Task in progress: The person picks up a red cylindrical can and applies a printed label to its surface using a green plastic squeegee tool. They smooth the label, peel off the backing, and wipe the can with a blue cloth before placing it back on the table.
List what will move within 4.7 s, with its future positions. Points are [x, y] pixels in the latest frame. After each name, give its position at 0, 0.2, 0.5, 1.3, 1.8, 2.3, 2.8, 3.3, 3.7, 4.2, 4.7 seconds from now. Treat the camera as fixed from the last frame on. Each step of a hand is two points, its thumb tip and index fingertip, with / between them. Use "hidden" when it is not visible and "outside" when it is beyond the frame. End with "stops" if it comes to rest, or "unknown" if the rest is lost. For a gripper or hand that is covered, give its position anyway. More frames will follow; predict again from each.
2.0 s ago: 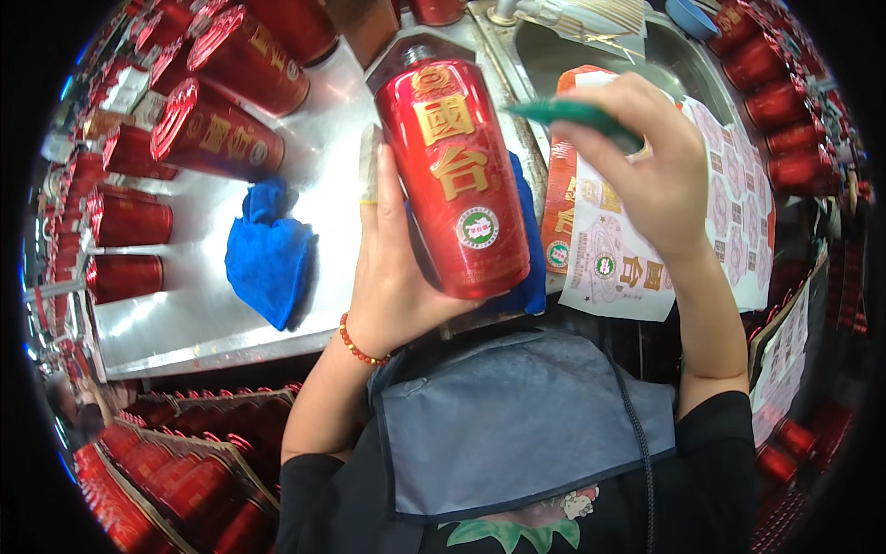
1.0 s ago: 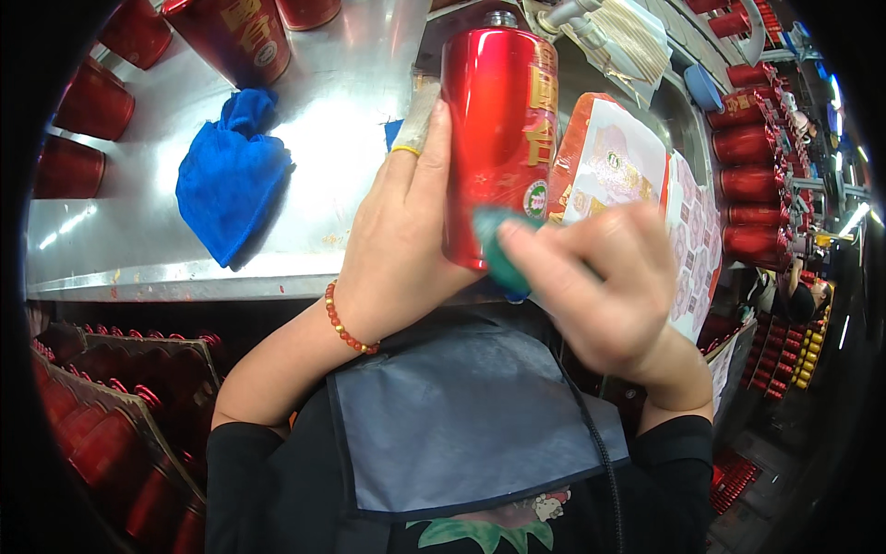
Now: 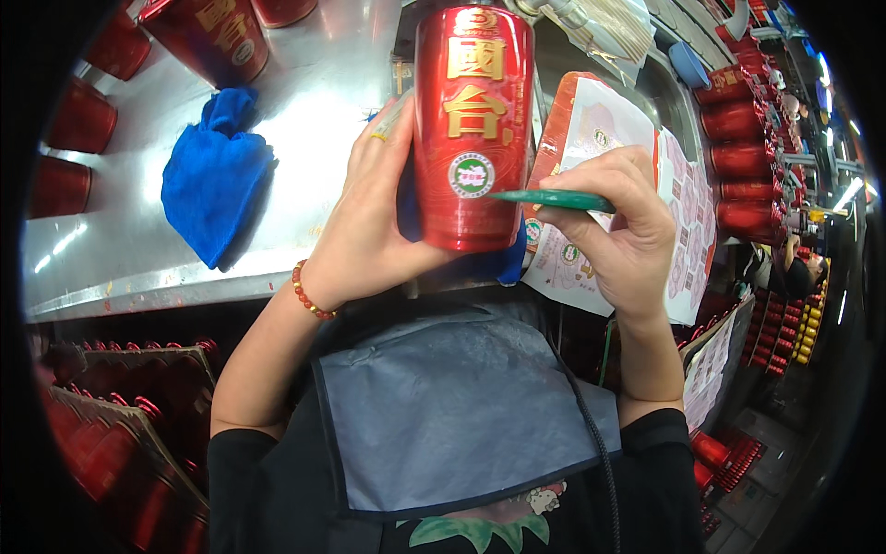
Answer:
green plastic squeegee: [556, 199] [497, 313] [521, 257] [534, 175] [496, 156] [515, 133] [528, 134] [522, 105] [540, 76] [528, 20] outside
left hand: [458, 242]/[416, 95] [455, 243]/[418, 96] [454, 241]/[419, 97] [479, 235]/[411, 71] [485, 241]/[420, 78] [486, 240]/[421, 87] [488, 239]/[427, 89] [486, 240]/[424, 94] [483, 245]/[416, 90] [488, 243]/[421, 91] [490, 250]/[427, 92]
right hand: [539, 234]/[534, 205] [509, 302]/[504, 278] [528, 264]/[523, 241] [545, 228]/[527, 187] [544, 178]/[514, 129] [557, 160]/[521, 111] [563, 148]/[535, 96] [550, 110]/[531, 69] [552, 82]/[547, 45] [522, 38]/[519, 13] outside

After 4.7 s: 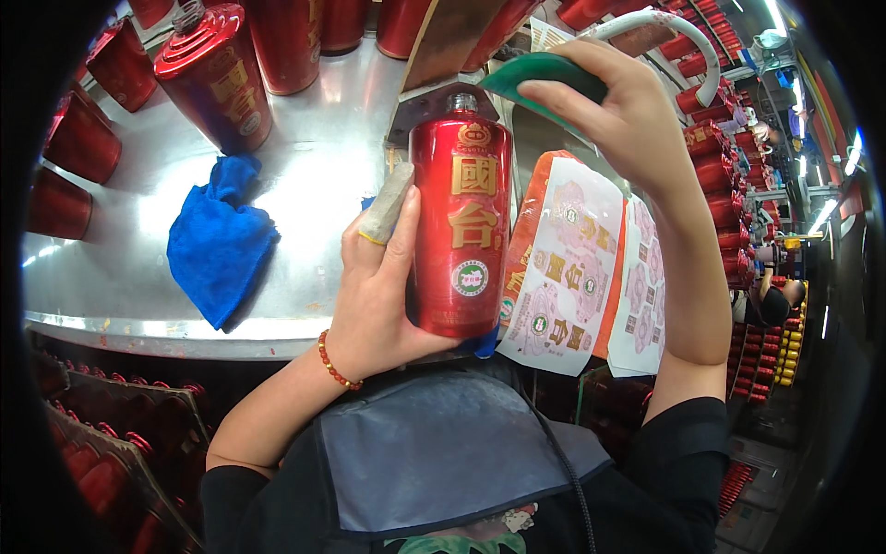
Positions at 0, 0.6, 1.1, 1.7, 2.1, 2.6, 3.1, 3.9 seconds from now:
red bottle with gold lettering: [461, 222] [461, 220] [470, 220] [461, 213] [462, 212] [450, 221] [413, 215] [409, 207]
green plastic squeegee: [540, 78] [622, 204] [600, 212] [494, 183] [488, 186] [527, 168] [684, 278] [671, 311]
translucent pink decal with gold print: hidden hidden hidden hidden hidden hidden [662, 292] [661, 320]
left hand: [468, 326]/[417, 189] [487, 328]/[465, 189] [493, 303]/[481, 168] [476, 322]/[501, 284] [481, 318]/[500, 282] [461, 320]/[472, 246] [422, 321]/[399, 191] [420, 315]/[386, 190]
right hand: [534, 90]/[535, 69] [615, 205]/[617, 193] [596, 217]/[598, 201] [516, 201]/[482, 172] [515, 203]/[474, 172] [539, 176]/[541, 144] [684, 237]/[674, 259] [665, 283]/[668, 289]

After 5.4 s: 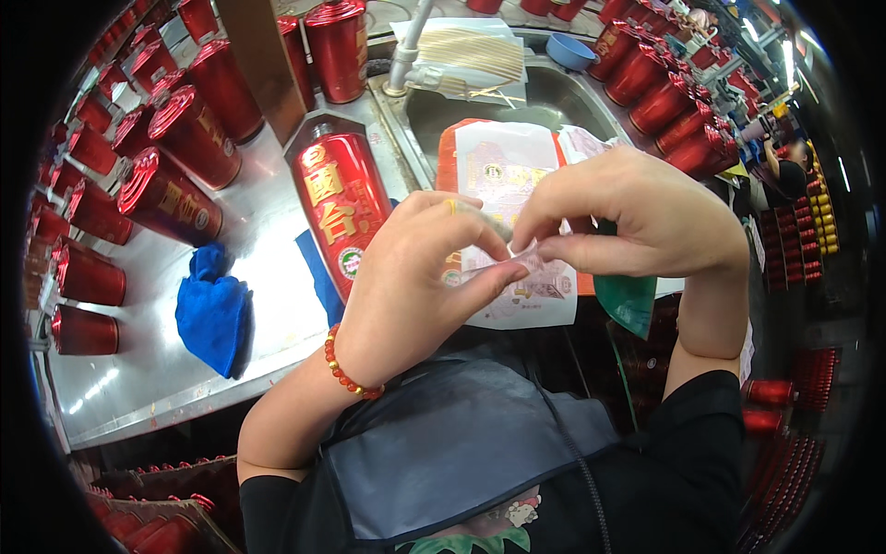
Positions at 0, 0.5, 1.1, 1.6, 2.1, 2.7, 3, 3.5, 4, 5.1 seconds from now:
red bottle with gold lettering: [346, 211] [346, 211] [346, 211] [346, 211] [356, 206] [357, 224] [352, 224] [361, 223] stops
green plastic squeegee: [626, 294] [574, 300] [600, 339] [618, 272] [581, 114] [587, 118] [550, 202] [438, 226] [472, 251] [467, 272]
translucent pink decal with gold print: [537, 266] [457, 224] [497, 260] [504, 242] [538, 99] [532, 88] [420, 181] [350, 234] [376, 233] [372, 231]
left hand: [509, 277]/[497, 249] [427, 240]/[440, 240] [456, 237]/[463, 204] [463, 299]/[457, 282] [408, 302]/[413, 235] [412, 314]/[319, 220] [416, 313]/[303, 218] [413, 328]/[321, 211] [338, 253]/[326, 217] [346, 183]/[341, 169]
right hand: [554, 254]/[530, 238] [512, 236]/[497, 227] [545, 256]/[529, 236] [568, 190]/[551, 172] [554, 94]/[551, 93] [554, 80]/[543, 78] [507, 166]/[473, 159] [372, 189]/[346, 176] [400, 200]/[397, 175] [398, 225]/[391, 197]

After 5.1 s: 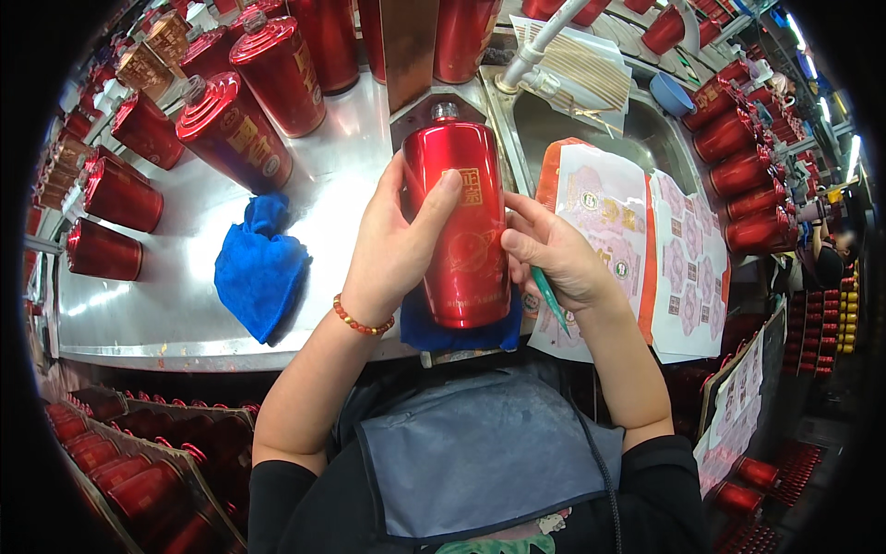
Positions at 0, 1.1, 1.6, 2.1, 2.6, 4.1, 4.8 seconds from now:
green plastic squeegee: [548, 296] [550, 298] [550, 299] [549, 300] [549, 281] [525, 237] [518, 272]
left hand: [456, 176]/[443, 155] [443, 232]/[436, 197] [442, 231]/[434, 191] [441, 231]/[433, 189] [438, 233]/[431, 191] [470, 277]/[421, 193] [456, 311]/[407, 185]
right hand: [496, 234]/[483, 197] [496, 238]/[483, 194] [496, 237]/[482, 193] [494, 239]/[483, 192] [524, 206]/[500, 185] [528, 242]/[521, 216] [538, 278]/[522, 263]

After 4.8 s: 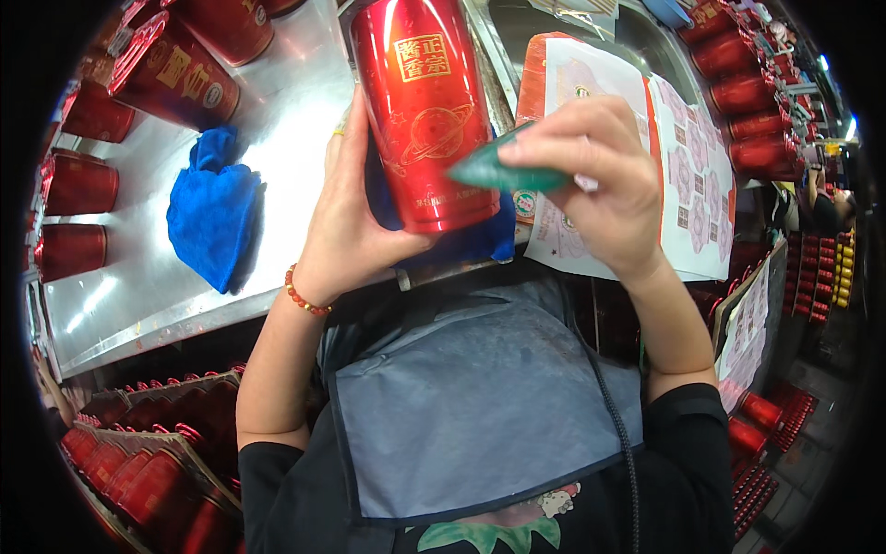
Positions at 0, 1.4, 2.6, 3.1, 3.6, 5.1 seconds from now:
red bottle with gold lettering: [425, 111] [451, 104] [432, 117] [427, 118] [438, 108] [424, 124]
green plastic squeegee: [507, 166] [466, 180] [558, 91] [565, 60] [499, 112] [640, 64]
translucent pink decal with gold print: [435, 119] [478, 106] [427, 134] [416, 136] [445, 119] [443, 143]
left hand: [437, 224]/[364, 82] [459, 210]/[384, 84] [430, 231]/[382, 101] [433, 231]/[388, 108] [431, 217]/[378, 94] [442, 237]/[376, 110]
right hand: [531, 174]/[510, 152] [498, 231]/[449, 195] [540, 88]/[542, 74] [552, 64]/[554, 44] [518, 135]/[488, 109] [629, 26]/[624, 43]

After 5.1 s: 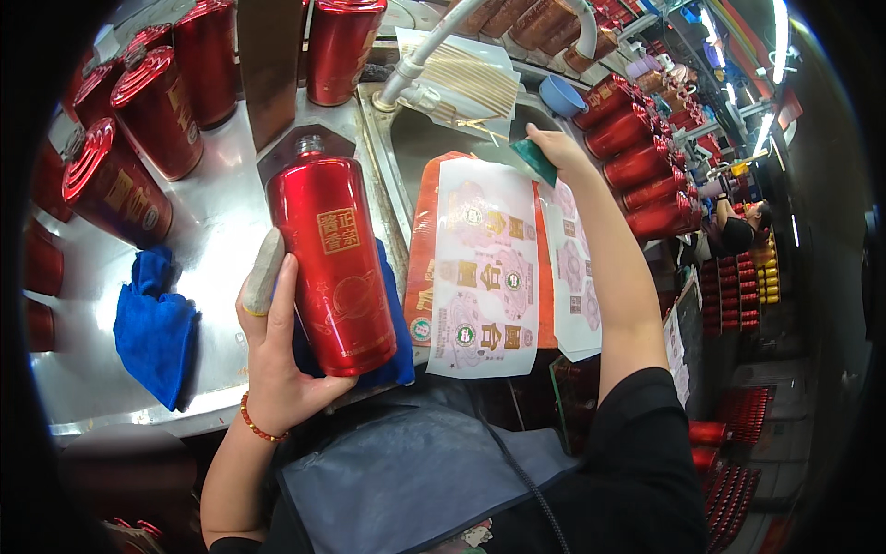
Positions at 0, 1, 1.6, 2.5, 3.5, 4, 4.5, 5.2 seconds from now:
green plastic squeegee: [536, 159] [535, 123] [559, 357] [548, 358] [460, 381] [471, 380] [469, 376] [464, 374]
translucent pink decal with gold print: [349, 281] [328, 285] hidden hidden hidden hidden hidden hidden
thin gold decal strip: hidden [490, 117] [422, 313] [408, 367] [359, 355] [380, 350] stops
left hand: [356, 361]/[292, 257] [353, 374]/[282, 276] [392, 389]/[288, 272] [352, 398]/[356, 379] [310, 362]/[313, 368] [360, 349]/[285, 274] [330, 351]/[287, 283] [352, 356]/[283, 284]
right hand: [526, 124]/[521, 139] [494, 98]/[494, 104] [488, 315]/[434, 318] [506, 324]/[485, 306] [400, 344]/[405, 341] [412, 340]/[419, 341] [408, 334]/[417, 336] [402, 335]/[411, 337]

